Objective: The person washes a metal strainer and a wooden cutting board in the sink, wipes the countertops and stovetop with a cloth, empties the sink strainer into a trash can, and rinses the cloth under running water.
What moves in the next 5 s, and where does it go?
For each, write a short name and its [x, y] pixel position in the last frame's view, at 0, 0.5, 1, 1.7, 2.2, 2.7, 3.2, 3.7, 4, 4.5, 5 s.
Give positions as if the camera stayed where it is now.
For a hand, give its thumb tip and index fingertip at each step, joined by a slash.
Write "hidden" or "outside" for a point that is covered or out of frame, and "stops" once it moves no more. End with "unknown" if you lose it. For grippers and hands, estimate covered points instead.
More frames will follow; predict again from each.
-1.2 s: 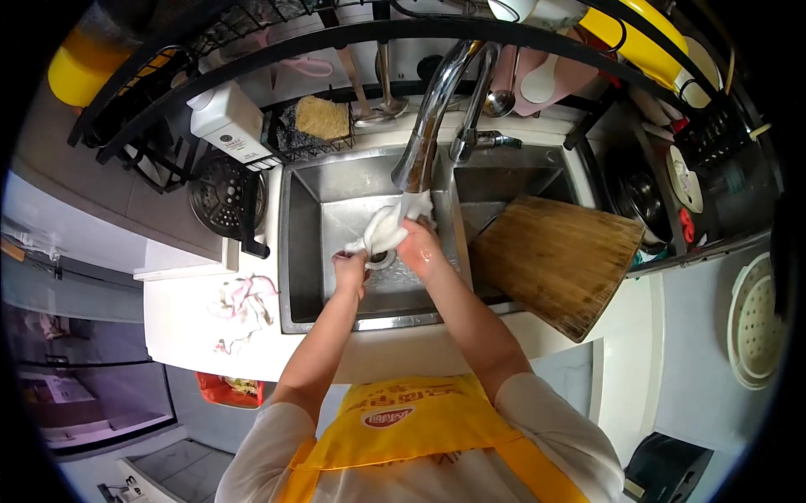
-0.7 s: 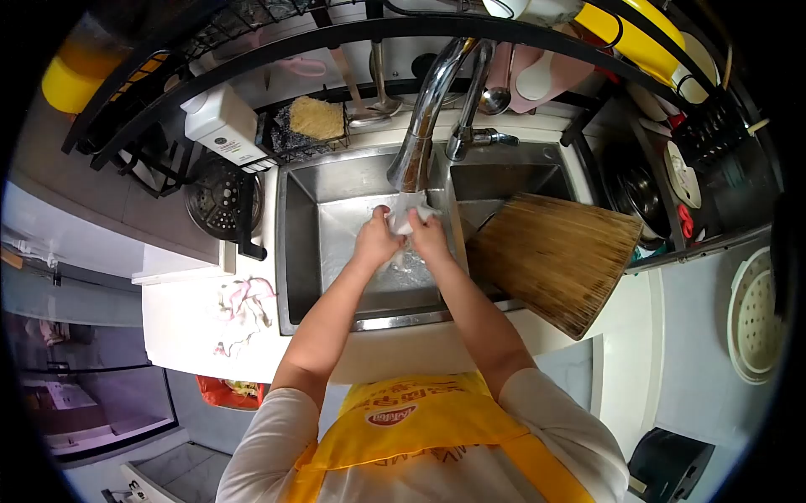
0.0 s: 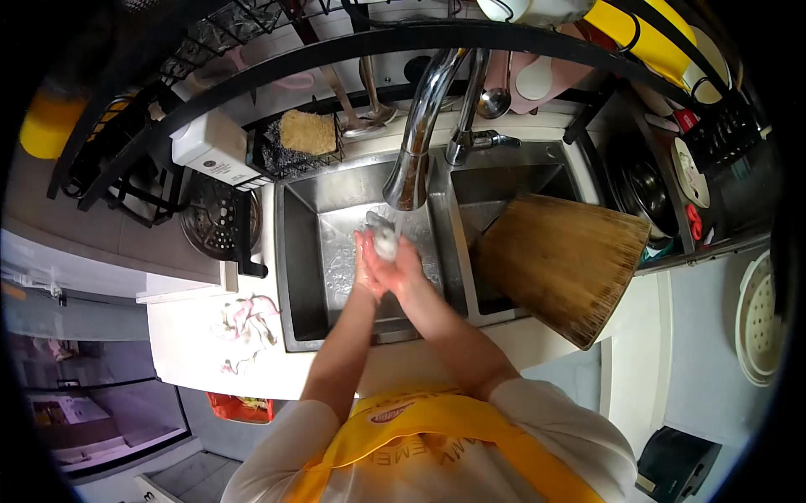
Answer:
plain white cloth: [383, 239] [391, 261] [388, 223] [397, 255] [397, 265] [405, 282] [373, 286] [388, 267] [370, 292] [329, 298] [302, 312]
left hand: [353, 233]/[378, 227] [405, 227]/[402, 221] [404, 227]/[380, 198] [381, 235]/[385, 220] [401, 281]/[398, 276] [420, 295]/[414, 291] [370, 302]/[355, 291] [380, 270]/[366, 260] [352, 310]/[332, 284] [282, 310]/[275, 303] [255, 341]/[246, 325]
right hand: [394, 230]/[381, 226] [376, 251]/[375, 255] [374, 264]/[375, 253] [379, 269]/[380, 262] [405, 269]/[407, 261] [408, 272]/[411, 268] [493, 152]/[518, 140] [408, 277]/[402, 248] [375, 275]/[373, 271] [366, 296]/[362, 278] [396, 293]/[384, 282]

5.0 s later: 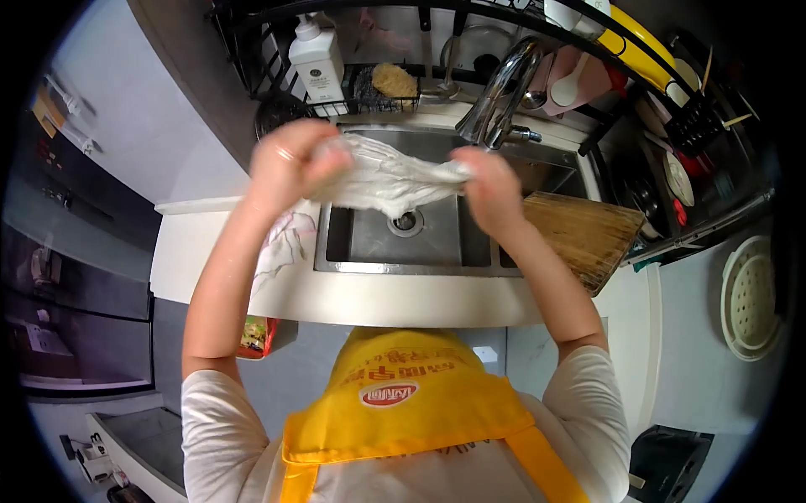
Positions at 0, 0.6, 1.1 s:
plain white cloth: [390, 177] [356, 214] [350, 284]
left hand: [346, 184]/[342, 170] [299, 266]/[300, 258] [340, 298]/[329, 265]
right hand: [463, 187]/[454, 179] [444, 255]/[430, 241] [347, 295]/[352, 271]

